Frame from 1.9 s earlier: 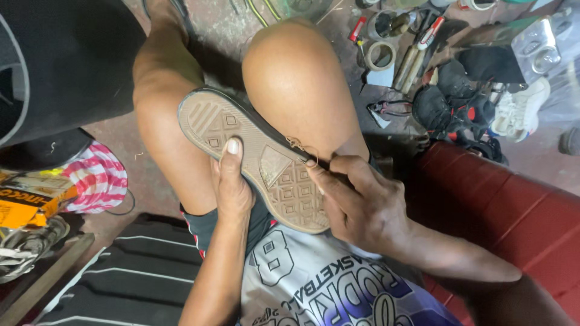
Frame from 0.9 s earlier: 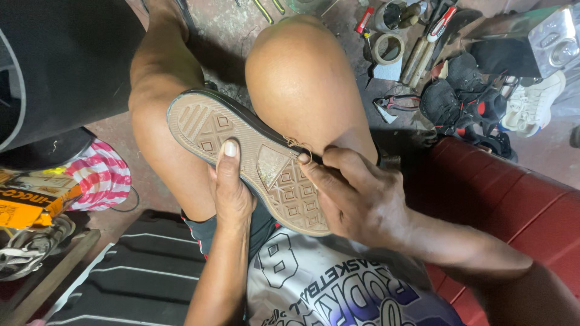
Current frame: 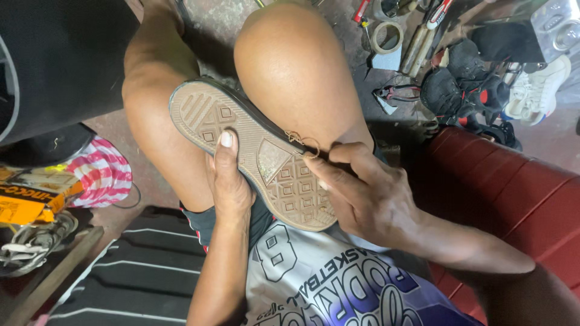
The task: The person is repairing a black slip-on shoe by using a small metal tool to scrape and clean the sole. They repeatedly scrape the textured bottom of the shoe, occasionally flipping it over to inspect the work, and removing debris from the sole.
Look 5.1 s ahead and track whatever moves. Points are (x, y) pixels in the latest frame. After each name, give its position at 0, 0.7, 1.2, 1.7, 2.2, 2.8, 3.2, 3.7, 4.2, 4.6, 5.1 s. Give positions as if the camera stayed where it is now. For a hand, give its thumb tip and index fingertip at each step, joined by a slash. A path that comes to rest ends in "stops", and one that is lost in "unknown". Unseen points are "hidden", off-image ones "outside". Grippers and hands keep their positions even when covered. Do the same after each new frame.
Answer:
black slip-on shoe with tan sole: (254, 153) (251, 148) (254, 149) (258, 148) (258, 147) (261, 154) (259, 157) (259, 155) (257, 155) (252, 156) (290, 163)
small metal scraping tool with wooden handle: (332, 166) (318, 151) (312, 148) (301, 141) (291, 135) (289, 145) (285, 143) (273, 138) (265, 134) (240, 130) (316, 148)
left hand: (228, 134)/(230, 106) (229, 133)/(234, 110) (231, 135)/(231, 110) (236, 135)/(232, 110) (237, 133)/(236, 110) (239, 149)/(238, 124) (240, 147)/(238, 125) (241, 147)/(245, 126) (241, 147)/(247, 128) (239, 148)/(244, 127) (284, 160)/(288, 136)
right hand: (331, 182)/(313, 156) (323, 172)/(302, 143) (317, 171)/(298, 138) (307, 166)/(288, 133) (294, 157)/(276, 127) (299, 165)/(278, 141) (286, 155)/(273, 137) (274, 151)/(258, 127) (268, 148)/(249, 123) (246, 143)/(225, 116) (322, 155)/(305, 132)

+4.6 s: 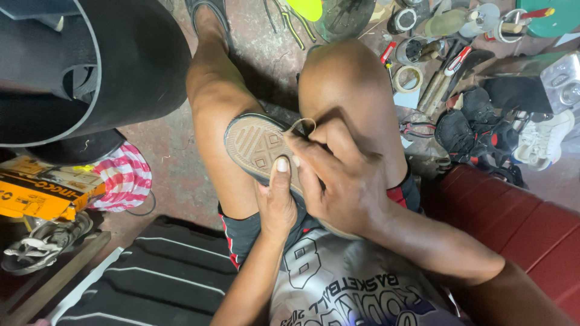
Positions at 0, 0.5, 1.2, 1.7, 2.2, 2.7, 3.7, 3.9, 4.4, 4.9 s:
black slip-on shoe with tan sole: (292, 172) (333, 182) (338, 176) (337, 169) (339, 170) (340, 172) (331, 169) stops
small metal scraping tool with wooden handle: (303, 148) (372, 172) (372, 157) (371, 147) (370, 143) (367, 141) (365, 143) (364, 141) (366, 140) (361, 138)
left hand: (283, 163)/(287, 144) (329, 179)/(332, 157) (335, 151)/(298, 100) (338, 152)/(299, 101) (342, 154)/(301, 100) (340, 155)/(300, 102) (335, 161)/(303, 90) (339, 160)/(302, 89) (345, 164)/(304, 89) (345, 165)/(304, 93)
right hand: (305, 160)/(293, 134) (375, 179)/(366, 157) (369, 172)/(366, 144) (367, 166)/(365, 137) (366, 158)/(365, 132) (364, 153)/(360, 130) (362, 161)/(361, 135) (363, 155)/(360, 131) (363, 155)/(360, 131) (362, 153)/(355, 131)

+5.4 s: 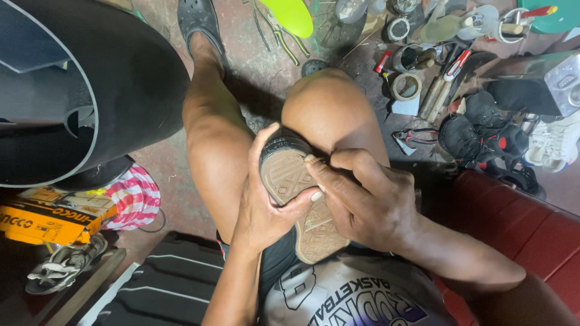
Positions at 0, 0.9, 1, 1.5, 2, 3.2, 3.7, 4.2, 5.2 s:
black slip-on shoe with tan sole: (304, 197) (303, 196) (303, 196) (302, 196) (295, 208) (303, 293) (284, 271) (276, 246) (277, 234)
small metal scraping tool with wooden handle: (323, 168) (311, 159) (311, 159) (309, 162) (354, 185) (418, 235) (328, 231) (330, 235) (298, 203)
left hand: (319, 193)/(270, 127) (318, 194)/(268, 127) (317, 193)/(268, 127) (311, 188)/(265, 125) (298, 195)/(260, 137) (309, 289)/(256, 235) (298, 267)/(235, 224) (305, 244)/(234, 233) (228, 234)/(229, 186)
right hand: (328, 181)/(312, 160) (321, 180)/(305, 159) (322, 180)/(304, 159) (317, 170)/(302, 154) (340, 171)/(318, 155) (390, 244)/(433, 183) (306, 240)/(306, 219) (307, 250)/(304, 229) (278, 211)/(269, 194)

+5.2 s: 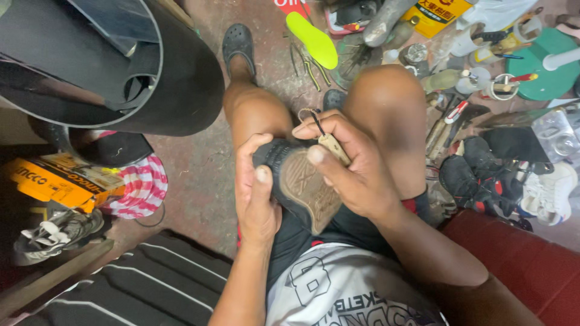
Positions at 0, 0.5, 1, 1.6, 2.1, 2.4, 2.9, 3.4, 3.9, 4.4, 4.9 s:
black slip-on shoe with tan sole: (303, 184) (291, 197) (286, 184) (294, 173) (282, 174) (277, 173) (279, 167) (294, 163) stops
small metal scraping tool with wooden handle: (332, 148) (432, 70) (307, 198) (292, 206) (370, 122) (375, 115) (300, 189) (289, 202) (275, 199) (271, 197) (267, 194)
left hand: (263, 168)/(265, 138) (213, 166)/(241, 141) (211, 163)/(236, 144) (215, 158)/(241, 150) (197, 163)/(224, 152) (187, 165)/(213, 154) (196, 161)/(222, 150) (216, 152)/(237, 146) (220, 152)/(241, 145) (227, 151)/(255, 141) (226, 153)/(254, 144)
right hand: (314, 152)/(307, 138) (420, 75)/(432, 51) (301, 202)/(288, 177) (286, 209)/(276, 189) (369, 127)/(374, 78) (371, 120)/(373, 74) (294, 194)/(284, 174) (286, 205)/(269, 184) (278, 207)/(262, 185) (275, 205)/(262, 180) (272, 206)/(257, 179)

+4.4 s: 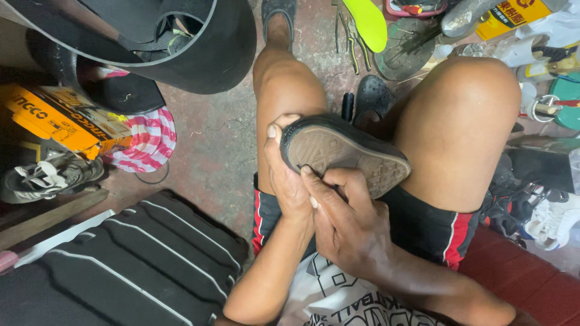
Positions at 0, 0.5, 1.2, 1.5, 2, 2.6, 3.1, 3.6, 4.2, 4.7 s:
black slip-on shoe with tan sole: (343, 154) (342, 153) (346, 154) (338, 166) (345, 166) (345, 164) (344, 164) (341, 163) (342, 162) (328, 162)
small metal scraping tool with wooden handle: (314, 191) (310, 187) (313, 184) (317, 207) (312, 207) (308, 203) (305, 202) (302, 198) (310, 193) (351, 176)
left hand: (267, 131)/(300, 124) (265, 132)/(298, 127) (267, 134)/(302, 129) (259, 141)/(287, 140) (267, 145)/(289, 145) (266, 144)/(290, 143) (265, 144)/(289, 140) (263, 141)/(286, 141) (262, 136)/(286, 134) (261, 136)/(280, 133)
right hand: (317, 200)/(308, 171) (313, 200)/(303, 169) (315, 196)/(308, 167) (323, 217)/(308, 191) (314, 217)/(305, 193) (310, 215)/(303, 187) (306, 209)/(301, 185) (301, 207)/(299, 179) (310, 200)/(303, 175) (350, 178)/(352, 145)

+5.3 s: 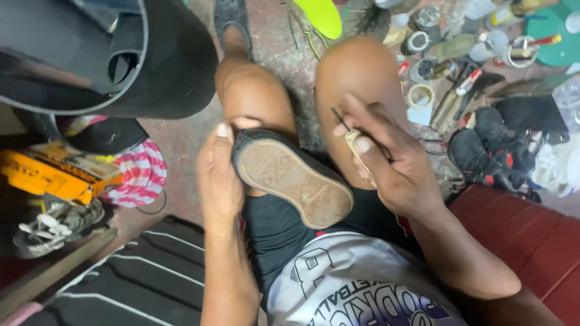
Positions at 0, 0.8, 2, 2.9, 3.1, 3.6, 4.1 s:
black slip-on shoe with tan sole: (294, 179) (335, 176) (335, 176) (335, 176) hidden hidden hidden
small metal scraping tool with wooden handle: (355, 142) (349, 180) (351, 167) (347, 159) (338, 167) (341, 173) (372, 171)
small pale blue-white piece of sandpaper: hidden (282, 165) (313, 152) (314, 142) (310, 148) (314, 153) (326, 152)
left hand: (224, 130)/(248, 129) (267, 168)/(241, 128) (299, 145)/(285, 103) (301, 132)/(284, 96) (300, 135)/(280, 106) (303, 137)/(279, 100) (316, 142)/(300, 97)
right hand: (359, 145)/(350, 103) (351, 191)/(336, 162) (354, 177)/(345, 155) (354, 175)/(342, 147) (341, 184)/(332, 156) (345, 187)/(337, 162) (363, 173)/(354, 155)

